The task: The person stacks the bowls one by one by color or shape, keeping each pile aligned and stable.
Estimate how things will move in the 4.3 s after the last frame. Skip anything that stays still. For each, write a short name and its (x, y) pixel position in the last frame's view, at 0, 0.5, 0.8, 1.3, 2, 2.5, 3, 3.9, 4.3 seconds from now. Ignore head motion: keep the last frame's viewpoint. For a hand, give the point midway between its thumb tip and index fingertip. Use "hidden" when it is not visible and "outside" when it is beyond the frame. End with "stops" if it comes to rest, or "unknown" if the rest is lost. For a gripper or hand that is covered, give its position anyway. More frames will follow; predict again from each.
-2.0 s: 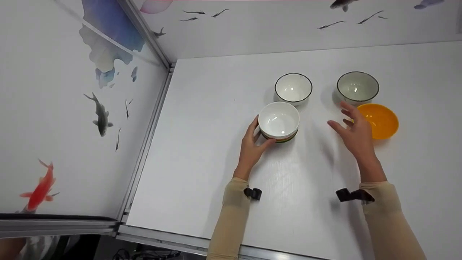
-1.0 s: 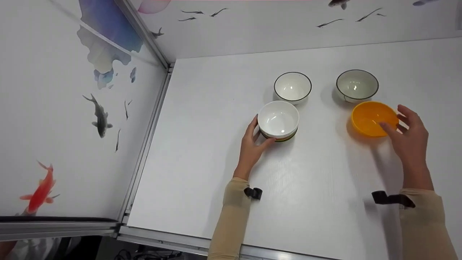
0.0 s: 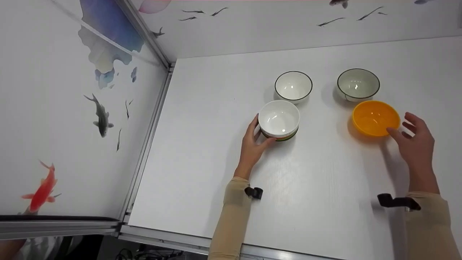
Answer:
orange plastic bowl: (376, 118) (376, 118) (376, 118) (376, 118) (372, 118) (356, 111) (330, 103) (296, 105) (283, 107)
right hand: (399, 119) (399, 121) (399, 121) (395, 123) (389, 121) (374, 113) (350, 103) (318, 102) (302, 105)

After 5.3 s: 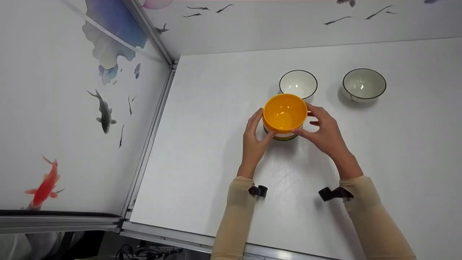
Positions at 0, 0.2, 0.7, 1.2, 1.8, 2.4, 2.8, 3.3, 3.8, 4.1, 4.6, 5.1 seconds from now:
orange plastic bowl: (285, 113) (284, 114) (283, 115) (282, 116) (280, 123) stops
gray-green bowl with dark rim: (364, 84) (364, 84) (364, 84) (364, 84) (364, 84) (364, 84) (364, 84) (364, 84) (364, 86) (364, 85) (361, 88) (351, 88)
right hand: (299, 117) (299, 118) (298, 119) (297, 120) (308, 119) (356, 96) (380, 89) (380, 91) (377, 93) (376, 94) (374, 97) (364, 96)

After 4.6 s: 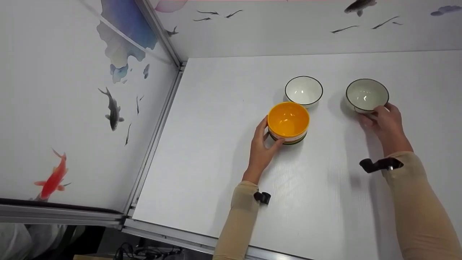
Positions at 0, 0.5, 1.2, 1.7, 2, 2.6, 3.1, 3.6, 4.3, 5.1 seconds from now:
gray-green bowl with dark rim: (367, 95) (357, 95) (344, 90) (329, 88) (319, 89) (299, 99) (292, 105) (291, 112) (290, 116) (289, 116)
right hand: (379, 105) (369, 104) (360, 97) (347, 93) (339, 93) (321, 99) (310, 107) (305, 118) (304, 121) (304, 123)

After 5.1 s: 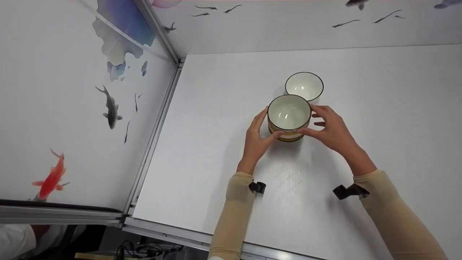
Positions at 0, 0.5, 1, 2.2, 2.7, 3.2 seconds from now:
white bowl with dark rim: (305, 86) (305, 86) (305, 86) (304, 85) (303, 75) (297, 82)
right hand: (305, 120) (325, 102) (327, 95) (321, 95) (326, 83) (323, 82)

